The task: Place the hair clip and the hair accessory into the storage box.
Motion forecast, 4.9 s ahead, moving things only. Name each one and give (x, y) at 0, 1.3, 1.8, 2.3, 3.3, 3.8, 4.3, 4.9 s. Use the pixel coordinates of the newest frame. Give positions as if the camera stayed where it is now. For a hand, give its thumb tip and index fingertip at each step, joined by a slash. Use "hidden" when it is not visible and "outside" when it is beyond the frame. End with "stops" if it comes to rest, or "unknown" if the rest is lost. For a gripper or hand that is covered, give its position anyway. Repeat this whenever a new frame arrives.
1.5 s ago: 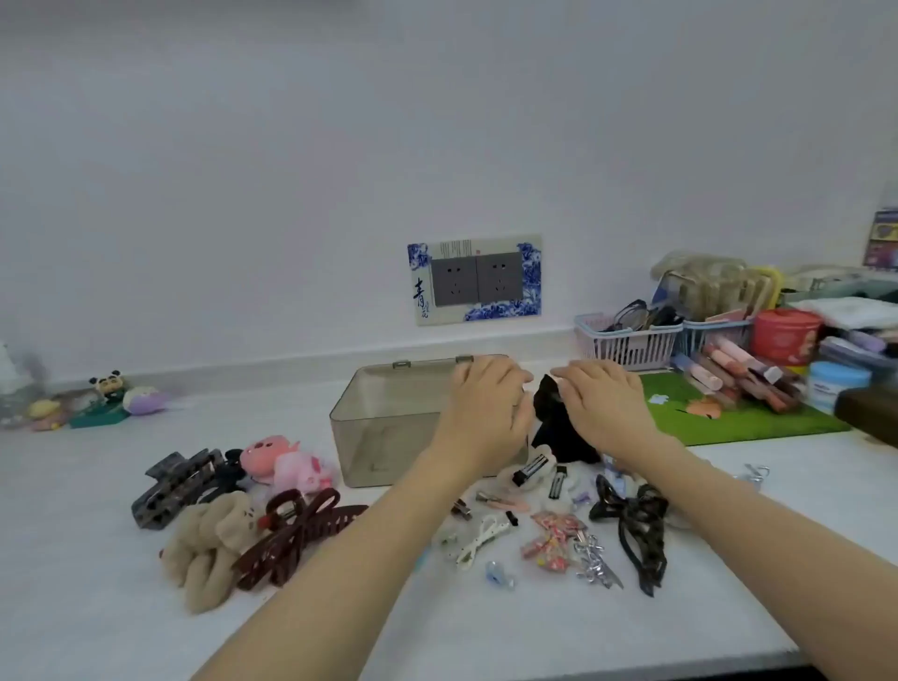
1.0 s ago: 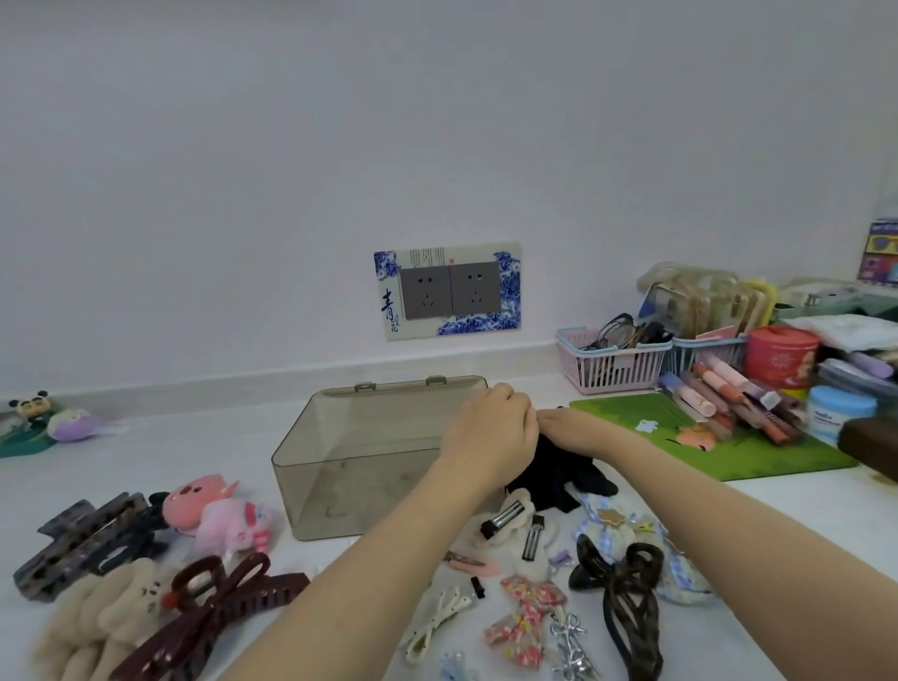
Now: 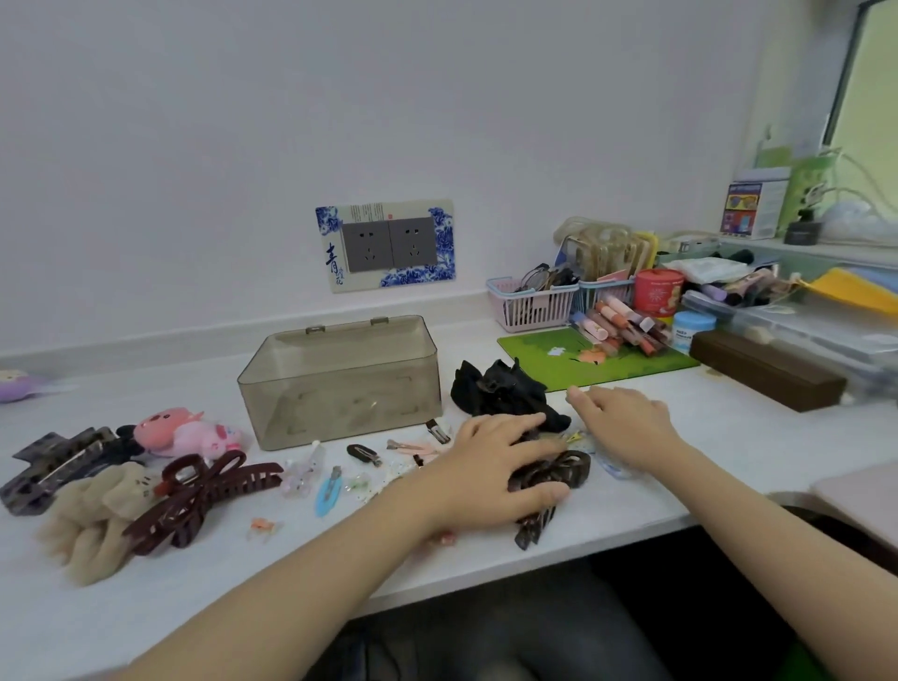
gray checkered claw clip: (56, 468) (56, 468) hidden hidden (83, 438) (201, 322) (316, 356) (308, 376)
dark red bow claw clip: (201, 496) (201, 496) (201, 496) (228, 510) (213, 433) (281, 347) (371, 326) (353, 357)
left hand: (563, 485)/(571, 438) (200, 398)/(221, 384) (142, 412)/(169, 423) (119, 429)/(154, 457) (90, 413)/(53, 391) (197, 307)/(204, 303) (329, 350)/(339, 342) (307, 362)/(313, 356)
right hand: (573, 388)/(571, 410) (242, 388)/(237, 377) (154, 458)/(144, 444) (209, 453)/(232, 473) (220, 389)/(225, 400) (264, 305)/(276, 315) (350, 312)/(352, 296) (327, 351)/(326, 336)

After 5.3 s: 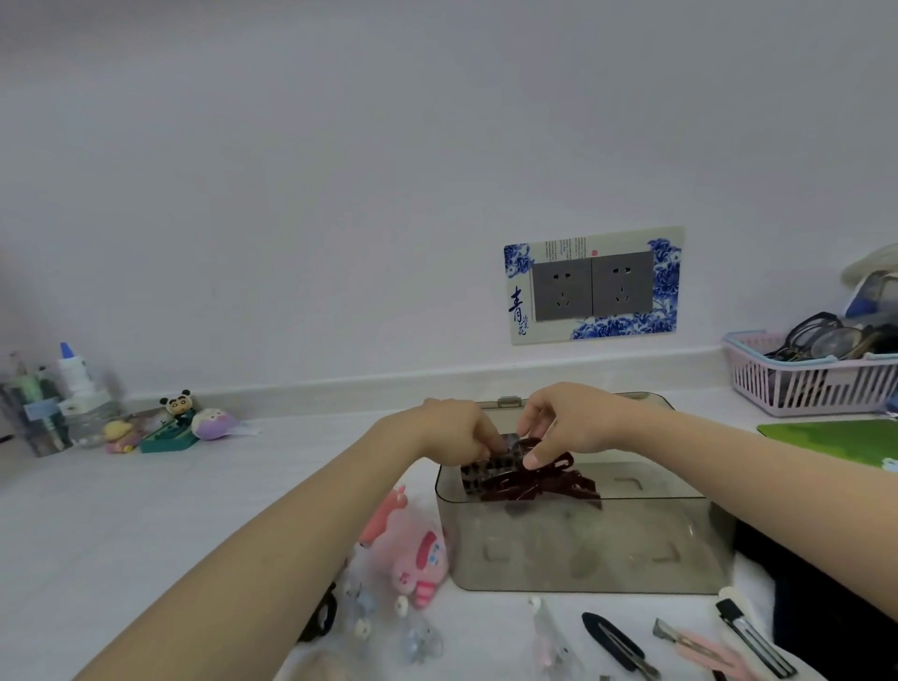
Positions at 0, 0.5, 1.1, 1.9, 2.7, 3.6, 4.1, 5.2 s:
dark red bow claw clip: (540, 480) (515, 479) (515, 476) (519, 484) stops
dark brown ribbon claw clip: hidden hidden hidden hidden hidden outside outside (563, 490)
silver metal claw clip: outside outside outside outside outside outside outside (634, 465)
left hand: (487, 444)/(510, 448) (507, 473)/(503, 433) (503, 476)/(504, 433) outside/(768, 662) outside outside/(850, 571) (749, 484)/(751, 478) (561, 465)/(556, 442)
right hand: (524, 464)/(518, 433) (502, 463)/(507, 432) (527, 468)/(522, 448) (788, 652)/(758, 613) outside outside outside (604, 449)/(588, 414)

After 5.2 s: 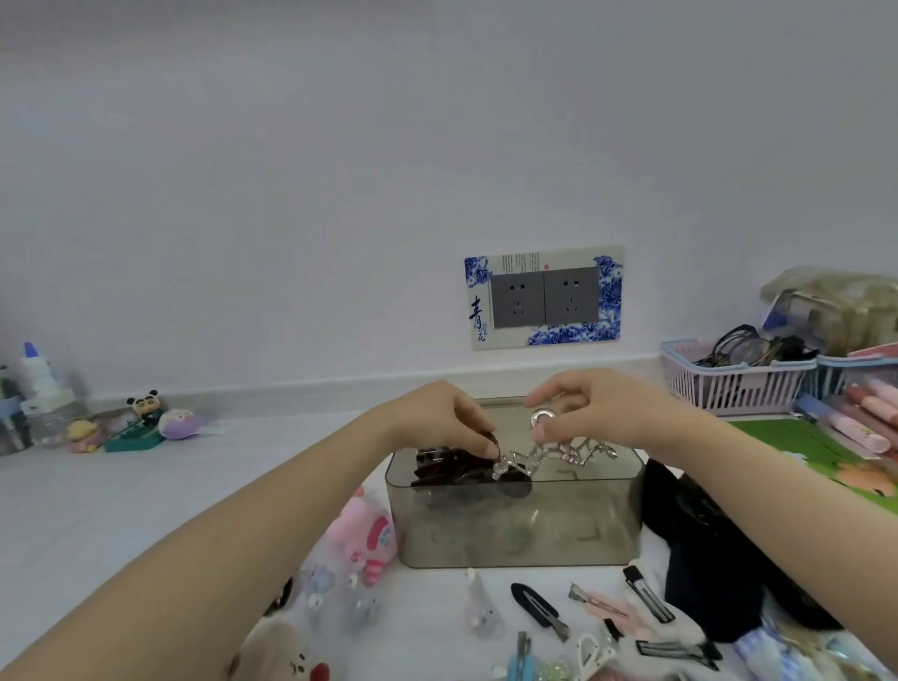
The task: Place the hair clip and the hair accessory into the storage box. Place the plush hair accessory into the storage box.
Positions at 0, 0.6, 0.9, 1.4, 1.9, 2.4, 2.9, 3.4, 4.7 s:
dark brown ribbon claw clip: (488, 470) (455, 496) (453, 499) (437, 497) (439, 501) (444, 496) (461, 501) stops
silver metal claw clip: (550, 449) (526, 486) (513, 500) (469, 511) (468, 524) (459, 522) stops
beige plush dog hair clip: (278, 654) (278, 654) (278, 654) (278, 654) (278, 654) (278, 654) (278, 654) outside (552, 411)
left hand: (499, 454)/(497, 435) (473, 483)/(484, 452) (479, 491)/(488, 459) (453, 458)/(470, 463) (450, 465)/(467, 476) (463, 460)/(439, 480) (418, 454)/(429, 465) outside/(318, 628) (592, 406)/(566, 352)
right hand: (529, 437)/(520, 408) (510, 469)/(500, 447) (504, 480)/(497, 464) (464, 497)/(462, 478) (476, 491)/(472, 479) (472, 498)/(477, 478) (452, 448)/(453, 447) (320, 634)/(325, 617) (587, 392)/(590, 411)

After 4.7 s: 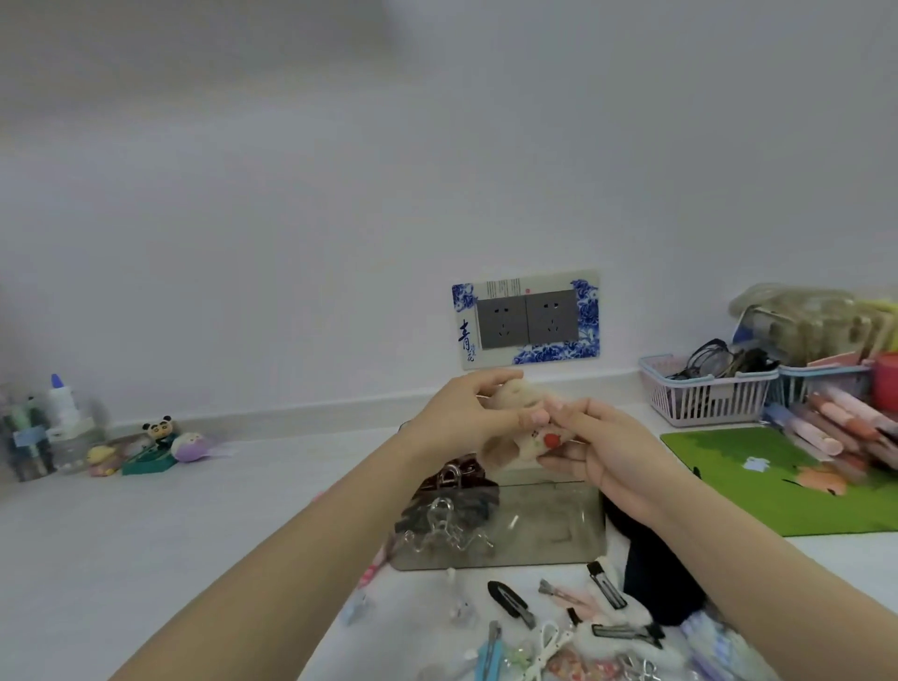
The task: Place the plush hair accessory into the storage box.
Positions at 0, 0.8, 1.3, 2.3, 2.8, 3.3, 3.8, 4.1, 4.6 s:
beige plush dog hair clip: (519, 421) (523, 434) (541, 465) (527, 461) (519, 458) stops
black fabric bow: (659, 562) (659, 562) (659, 562) (659, 562) (684, 559) (704, 475) (505, 413) (524, 474) (537, 502)
left hand: (549, 415)/(531, 368) (529, 436)/(541, 403) (555, 473)/(550, 435) (618, 443)/(614, 435) (640, 471)/(648, 482) (576, 442)/(594, 448) (459, 352)/(464, 346) (489, 409)/(492, 449) (519, 466)/(513, 483)
right hand: (546, 403)/(549, 420) (584, 421)/(564, 428) (579, 427)/(565, 432) (657, 458)/(640, 458) (627, 508)/(644, 497) (672, 429)/(675, 402) (508, 393)/(484, 359) (542, 451)/(513, 437) (538, 495)/(514, 464)

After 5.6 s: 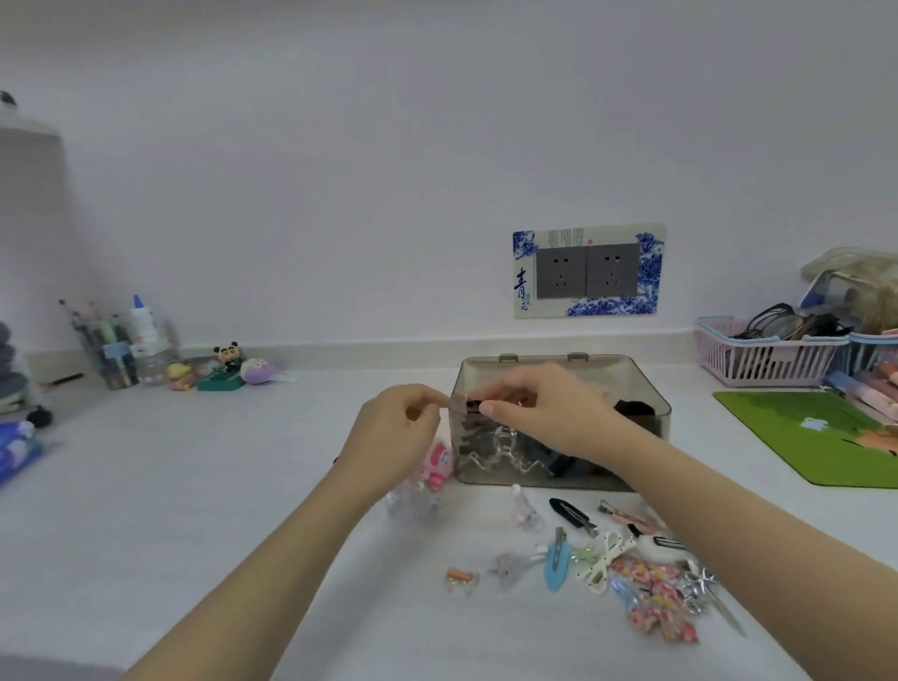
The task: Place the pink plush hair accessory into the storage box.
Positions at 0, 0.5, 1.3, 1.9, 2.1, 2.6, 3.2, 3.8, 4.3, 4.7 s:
coral pink beaver plush hair tie: (399, 429) (400, 430) (385, 404) (444, 416) (479, 411) (487, 415) (529, 381) (625, 367) (619, 424) (621, 450)
light pink monster plush hair accessory: (436, 465) (436, 465) (436, 465) (436, 465) (436, 465) (422, 455) (419, 378) (537, 358) (537, 367) (553, 405)
left hand: (430, 402)/(456, 400) (414, 433)/(399, 405) (407, 398)/(389, 374) (452, 427)/(451, 367) (444, 417)/(450, 372) (438, 466)/(429, 426) (455, 396)/(422, 365) (558, 355)/(536, 343) (553, 358)/(537, 358) (568, 391)/(550, 390)
right hand: (479, 401)/(465, 395) (445, 447)/(427, 428) (449, 444)/(434, 426) (457, 388)/(436, 392) (476, 392)/(466, 394) (482, 387)/(476, 386) (523, 360)/(522, 352) (615, 359)/(605, 345) (610, 407)/(627, 411) (613, 428)/(612, 423)

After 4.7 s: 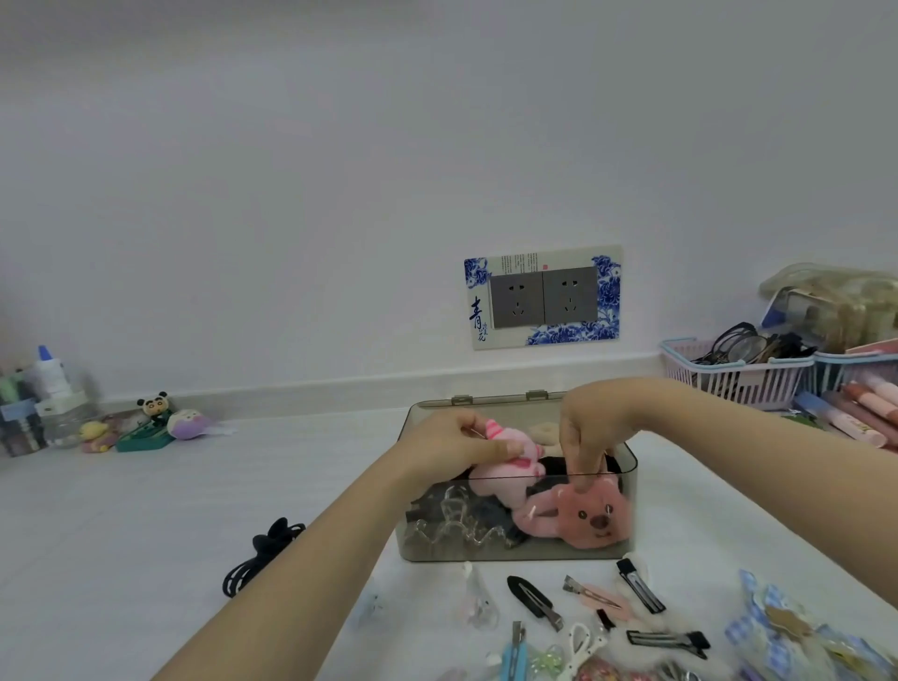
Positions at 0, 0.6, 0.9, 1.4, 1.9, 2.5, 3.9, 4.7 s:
light pink monster plush hair accessory: (507, 463) (504, 483) (515, 498) (509, 501) stops
small wrapped pale pink hair clip: (477, 600) (477, 600) (477, 600) (477, 600) (477, 600) hidden (483, 434) hidden
small wrapped grayish hair clip: outside outside outside outside outside (456, 630) (460, 430) hidden
left hand: (522, 446)/(504, 443) (502, 452)/(484, 449) (508, 467)/(494, 467) (503, 455)/(492, 461) (479, 541)/(485, 542) (449, 636)/(461, 618) (453, 434)/(459, 419) (405, 483)/(416, 478)
right hand: (576, 486)/(575, 478) (499, 452)/(513, 466) (505, 467)/(511, 471) (505, 454)/(533, 470) (491, 532)/(476, 531) (465, 588)/(449, 585) (486, 441)/(473, 430) (444, 461)/(429, 454)

